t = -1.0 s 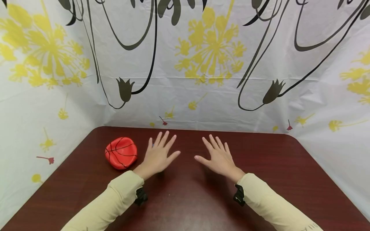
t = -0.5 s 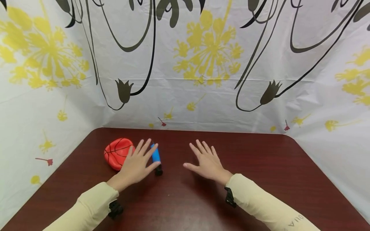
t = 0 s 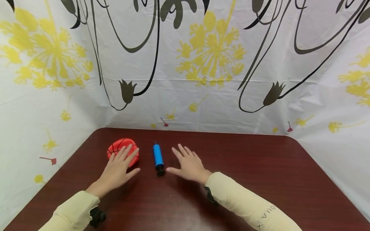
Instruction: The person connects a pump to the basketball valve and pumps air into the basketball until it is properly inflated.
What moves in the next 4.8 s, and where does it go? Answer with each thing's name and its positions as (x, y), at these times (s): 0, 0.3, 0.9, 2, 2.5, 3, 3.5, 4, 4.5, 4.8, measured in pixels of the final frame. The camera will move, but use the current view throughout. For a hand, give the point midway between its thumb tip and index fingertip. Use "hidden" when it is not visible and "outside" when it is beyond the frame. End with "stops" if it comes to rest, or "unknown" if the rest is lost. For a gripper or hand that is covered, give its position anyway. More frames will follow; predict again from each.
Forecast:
blue hand pump with black plunger: (158, 158) (158, 158) (158, 158) (157, 158) (158, 158) (160, 158) (163, 157) (169, 157) (172, 156) (174, 157)
left hand: (141, 160) (132, 160) (130, 165) (132, 165) (130, 164) (129, 159) (128, 155) stops
right hand: (173, 159) (166, 159) (163, 155) (159, 152) (161, 154) (163, 155) (166, 154) (170, 154) (172, 153) (173, 154)

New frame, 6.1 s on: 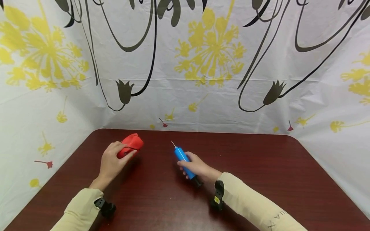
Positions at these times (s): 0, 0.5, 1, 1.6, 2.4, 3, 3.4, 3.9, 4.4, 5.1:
small red basketball: (128, 146) (139, 150) (156, 152) (164, 151) (163, 151) (161, 150) (160, 149) (158, 147) (158, 149) (159, 151)
blue hand pump with black plunger: (186, 164) (192, 168) (201, 174) (203, 178) (202, 180) (199, 182) (199, 183) (197, 174) (196, 175) (194, 175)
left hand: (136, 150) (144, 151) (161, 155) (174, 157) (176, 157) (176, 157) (176, 156) (176, 154) (177, 155) (176, 158)
right hand: (182, 160) (188, 163) (195, 169) (195, 174) (193, 177) (190, 178) (188, 180) (187, 173) (185, 174) (183, 174)

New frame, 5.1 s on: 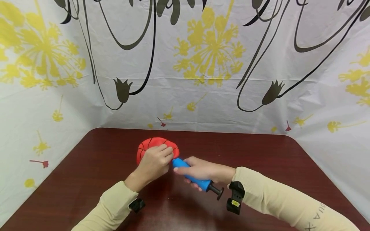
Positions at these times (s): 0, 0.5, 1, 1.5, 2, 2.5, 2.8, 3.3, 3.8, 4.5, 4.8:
small red basketball: (158, 151) (163, 149) (160, 150) (159, 155) (162, 156) (153, 149) (154, 150) (150, 152) (150, 152) (146, 154) (141, 154)
blue hand pump with black plunger: (193, 175) (195, 170) (196, 172) (200, 173) (201, 175) (192, 161) (191, 161) (189, 159) (185, 157) (182, 160) (177, 158)
left hand: (175, 158) (178, 152) (176, 154) (180, 160) (181, 159) (172, 151) (172, 151) (182, 153) (194, 159) (189, 161) (185, 159)
right hand: (182, 174) (185, 169) (183, 171) (187, 173) (189, 173) (202, 170) (207, 173) (201, 170) (198, 169) (197, 166) (207, 164)

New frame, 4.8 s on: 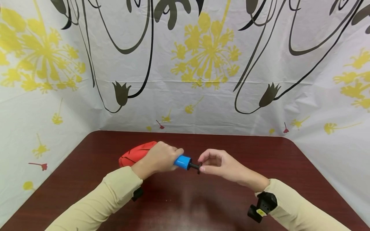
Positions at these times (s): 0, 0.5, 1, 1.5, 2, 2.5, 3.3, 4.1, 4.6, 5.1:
small red basketball: (139, 156) (143, 156) (137, 156) (141, 153) (147, 154) (139, 154) (143, 156) (146, 158) (142, 163) (145, 162)
right hand: (203, 165) (207, 171) (231, 179) (202, 168) (215, 172) (232, 176) (224, 173) (212, 175) (228, 179) (203, 170)

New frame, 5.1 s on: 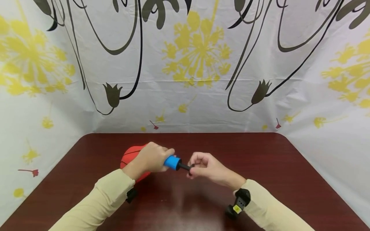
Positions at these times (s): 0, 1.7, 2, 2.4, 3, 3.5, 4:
small red basketball: (138, 164) (134, 157) (147, 161) (131, 158) (138, 168) (144, 168) (139, 165)
blue hand pump with black plunger: (165, 160) (163, 154) (169, 154) (159, 156) (162, 158) (168, 160) (168, 157)
left hand: (172, 160) (172, 156) (178, 154) (169, 156) (170, 159) (175, 162) (175, 158)

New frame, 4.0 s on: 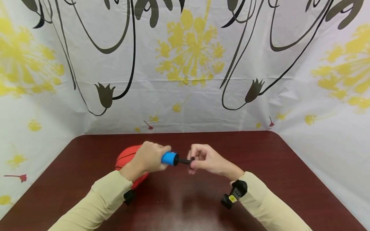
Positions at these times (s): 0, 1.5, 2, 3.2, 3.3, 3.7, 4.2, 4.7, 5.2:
small red basketball: (133, 166) (142, 166) (131, 164) (136, 171) (135, 171) (138, 168) (125, 169) (129, 169) (137, 166)
blue hand pump with black plunger: (162, 158) (168, 159) (160, 159) (164, 166) (160, 165) (163, 162) (157, 164) (158, 160) (162, 163)
right hand: (197, 166) (199, 167) (216, 172) (201, 175) (211, 177) (192, 172) (213, 179) (207, 173) (190, 172)

